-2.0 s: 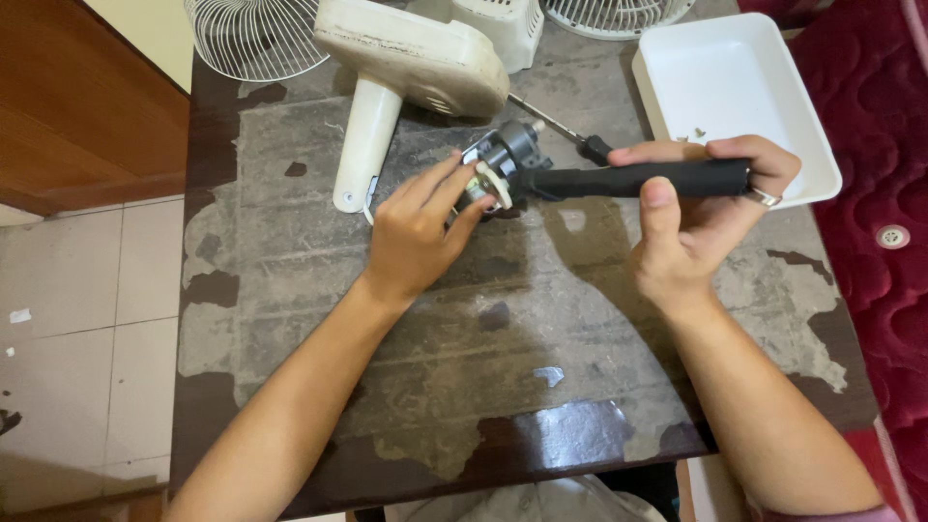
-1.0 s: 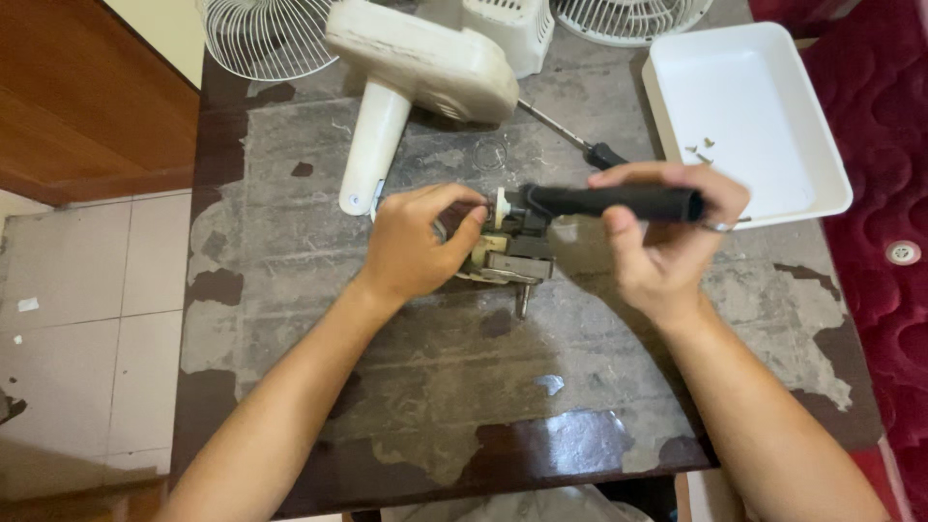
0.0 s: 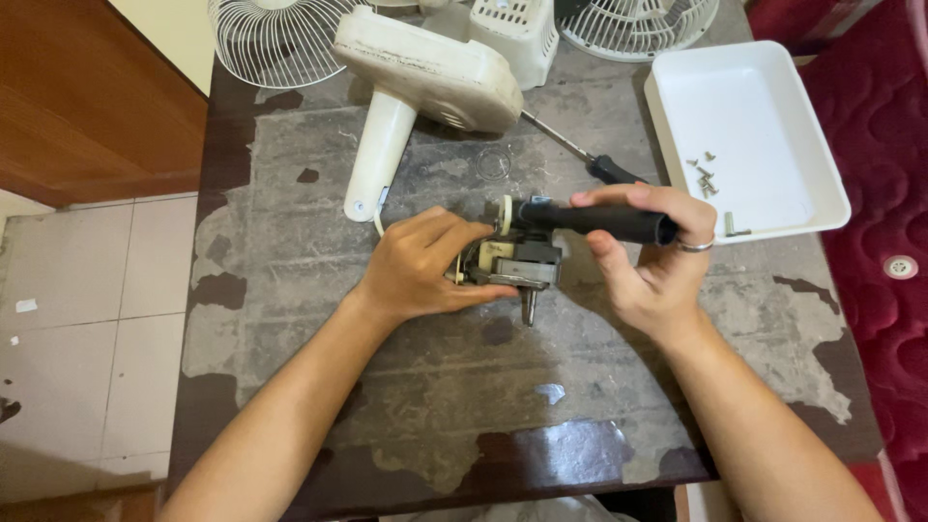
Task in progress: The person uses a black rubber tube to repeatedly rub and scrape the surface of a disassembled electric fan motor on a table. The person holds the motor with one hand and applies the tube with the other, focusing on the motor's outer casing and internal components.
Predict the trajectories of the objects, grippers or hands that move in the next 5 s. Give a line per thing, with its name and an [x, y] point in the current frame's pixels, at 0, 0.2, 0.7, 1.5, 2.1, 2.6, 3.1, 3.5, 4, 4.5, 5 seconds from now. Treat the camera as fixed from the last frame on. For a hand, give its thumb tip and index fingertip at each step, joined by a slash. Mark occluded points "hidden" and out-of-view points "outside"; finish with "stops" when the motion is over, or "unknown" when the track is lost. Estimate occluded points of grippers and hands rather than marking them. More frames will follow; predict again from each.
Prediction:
black rubber tube: [596, 220] [597, 220] [597, 212] [617, 239] [611, 247] [609, 246] [606, 255] [606, 251] [605, 249] [629, 242] [613, 234]
left hand: [511, 290]/[483, 230] [513, 295]/[483, 229] [512, 283]/[486, 226] [504, 278]/[503, 227] [497, 279]/[511, 215] [500, 278]/[515, 216] stops
right hand: [589, 238]/[640, 197] [586, 237]/[635, 190] [585, 223]/[613, 198] [591, 244]/[631, 216] [578, 257]/[616, 228] [582, 250]/[612, 229] [581, 262]/[610, 241] [585, 257]/[609, 236] [584, 251]/[605, 235] [608, 240]/[636, 225] [595, 235]/[620, 217]

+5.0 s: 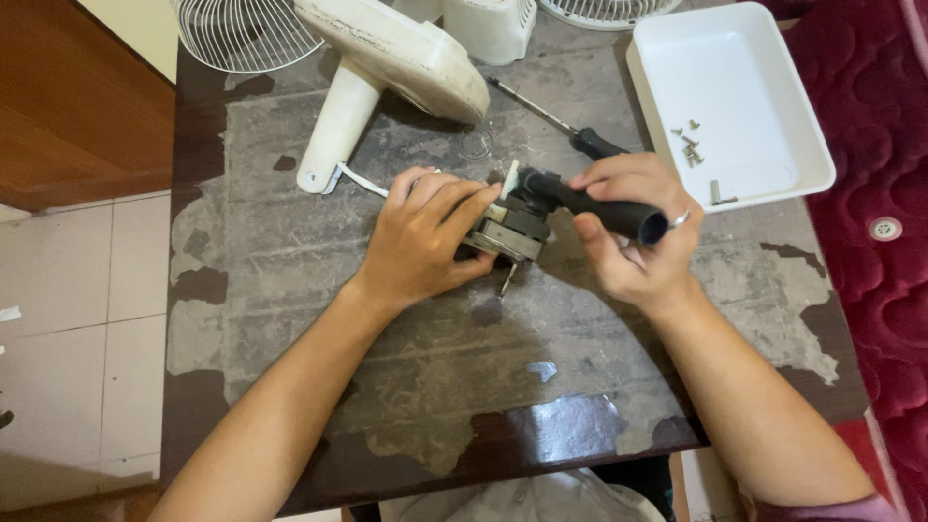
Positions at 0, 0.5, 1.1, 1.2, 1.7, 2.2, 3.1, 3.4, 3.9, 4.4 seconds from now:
black rubber tube: [594, 206] [588, 210] [589, 206] [586, 204] [588, 207] [607, 196] [591, 210] [589, 212] [585, 209] [612, 193]
right hand: [577, 209]/[602, 188] [565, 214]/[594, 194] [566, 210]/[596, 187] [566, 213]/[594, 191] [571, 216]/[599, 192] [591, 201]/[619, 180] [575, 215]/[601, 187] [571, 217]/[598, 190] [572, 216]/[596, 196] [602, 191]/[627, 177]

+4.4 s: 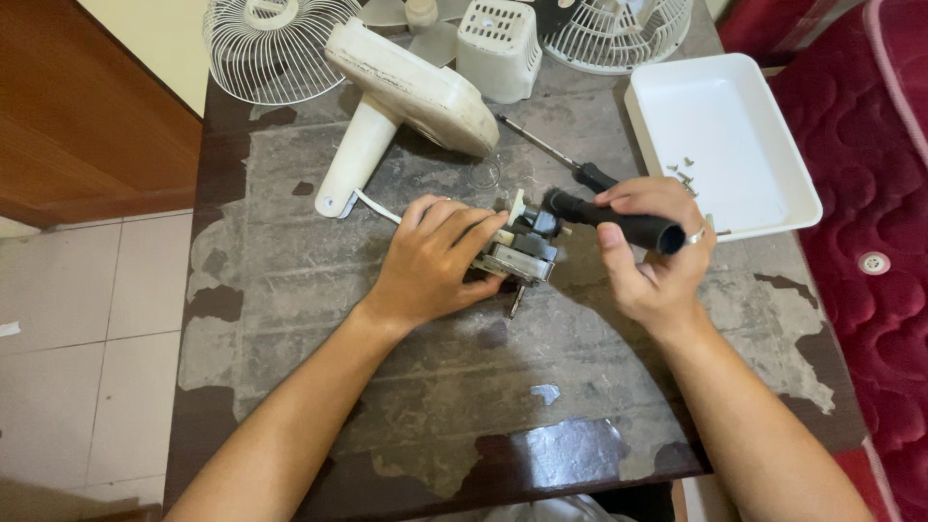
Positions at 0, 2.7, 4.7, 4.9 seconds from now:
black rubber tube: [615, 220] [589, 222] stops
electric fan motor: [519, 251] [524, 224] [526, 240] [526, 239]
left hand: [498, 275]/[503, 216] [506, 252]/[510, 197] [506, 268]/[506, 213] [506, 267]/[505, 214]
right hand: [606, 219]/[629, 206] outside unknown

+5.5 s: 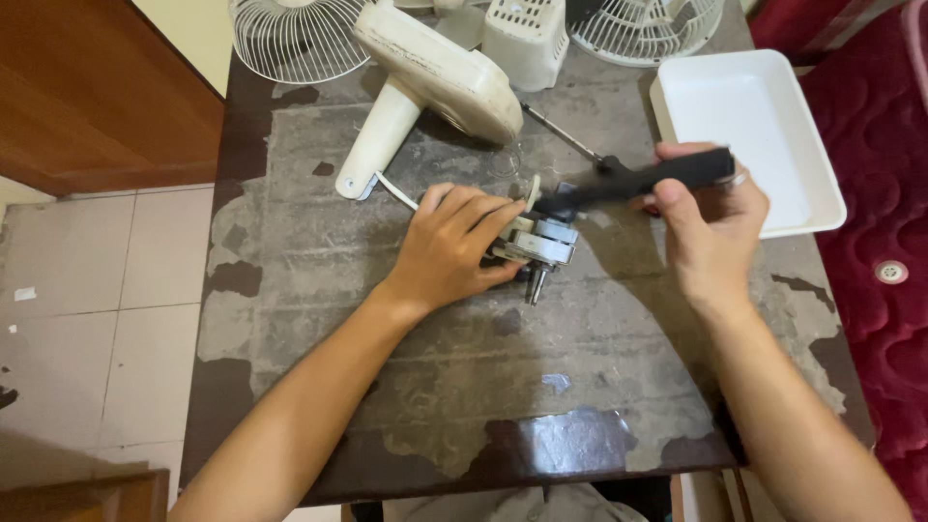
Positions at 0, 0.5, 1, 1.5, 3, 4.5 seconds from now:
black rubber tube: [641, 180] [619, 209] [613, 203] [622, 215] [619, 204] [611, 190]
electric fan motor: [535, 236] [537, 236] [536, 236] [537, 236] [537, 229] [527, 219]
right hand: [658, 180]/[666, 154] [627, 224]/[648, 195] [620, 224]/[647, 196] [626, 227]/[653, 200] [621, 213]/[646, 188] outside

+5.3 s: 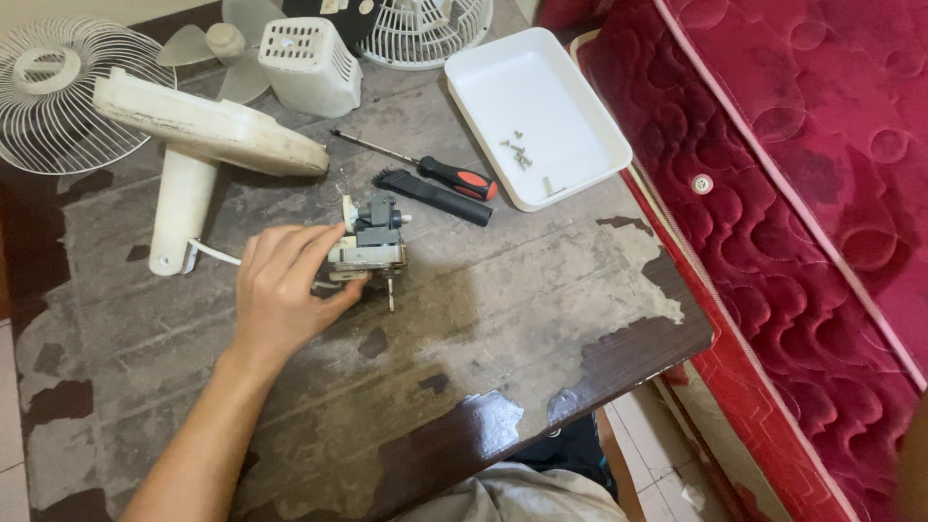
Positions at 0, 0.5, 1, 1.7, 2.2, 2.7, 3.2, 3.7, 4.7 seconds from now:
black rubber tube: [434, 197] [434, 197] [434, 197] [470, 173] [431, 186] [421, 195] [451, 186] [437, 185] [429, 218]

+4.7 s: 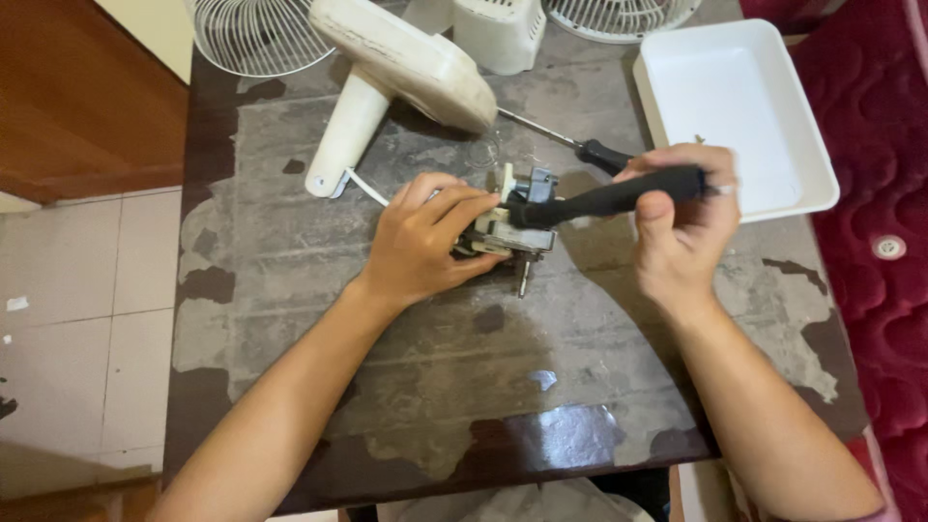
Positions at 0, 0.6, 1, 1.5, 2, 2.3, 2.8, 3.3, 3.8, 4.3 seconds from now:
black rubber tube: [609, 199] [565, 190] [538, 202] [561, 199] [549, 208] [552, 208] [567, 204] [616, 197] [604, 178] [613, 196]
electric fan motor: [516, 226] [509, 225] [509, 232] [513, 226] [511, 229] [511, 229] [515, 228] [515, 223] [508, 192] [509, 191]
left hand: [499, 251]/[494, 198] [490, 255]/[487, 187] [492, 258]/[488, 182] [491, 257]/[492, 184] [492, 252]/[491, 184] [490, 252]/[492, 186] [490, 256]/[494, 187] [493, 252]/[493, 194] [491, 230]/[486, 173] [489, 230]/[479, 182]
right hand: [649, 201]/[654, 165] [578, 193]/[594, 172] [554, 204]/[580, 177] [571, 202]/[598, 174] [539, 218]/[573, 188] [546, 218]/[578, 185] [563, 218]/[594, 187] [625, 202]/[655, 170] [596, 186]/[639, 163] [601, 193]/[632, 185]

